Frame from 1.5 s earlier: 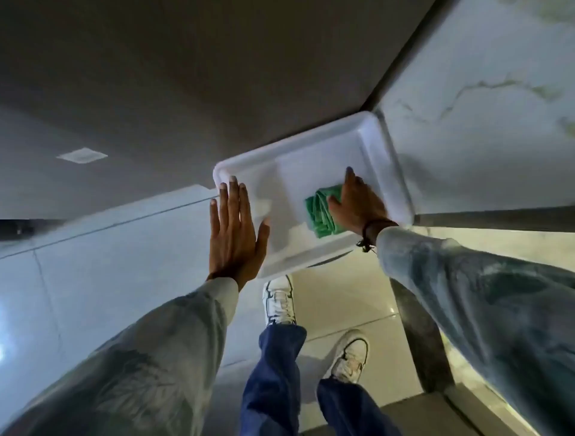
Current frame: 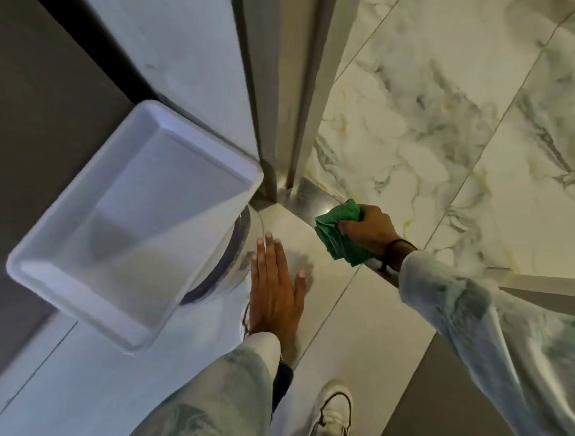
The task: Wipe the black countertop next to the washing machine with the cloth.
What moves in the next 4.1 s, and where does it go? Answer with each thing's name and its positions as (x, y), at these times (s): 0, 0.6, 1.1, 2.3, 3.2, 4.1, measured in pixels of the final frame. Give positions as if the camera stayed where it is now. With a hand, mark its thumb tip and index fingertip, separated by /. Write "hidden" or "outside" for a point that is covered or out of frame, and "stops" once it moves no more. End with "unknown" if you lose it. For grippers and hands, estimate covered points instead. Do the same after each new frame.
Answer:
green cloth: (342, 232) (297, 211) (313, 190) (376, 235) (424, 287) (451, 288)
left hand: (301, 268)/(277, 241) (292, 238)/(274, 223) (291, 238)/(272, 223) (305, 246)/(291, 227) (331, 261)/(320, 239) (330, 261)/(320, 239)
right hand: (340, 224)/(341, 220) (296, 198)/(306, 188) (298, 184)/(319, 173) (363, 229)/(384, 221) (406, 279)/(432, 276) (434, 273)/(460, 281)

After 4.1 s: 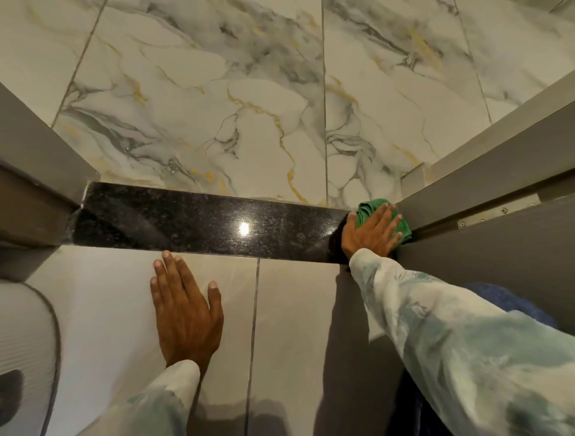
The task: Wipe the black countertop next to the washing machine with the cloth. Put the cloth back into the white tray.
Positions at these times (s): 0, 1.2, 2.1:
green cloth: (382, 221) (264, 237) hidden
left hand: (210, 284)/(173, 261) (169, 292)/(122, 259) unknown
right hand: (354, 215)/(386, 207) (263, 227)/(274, 244) unknown

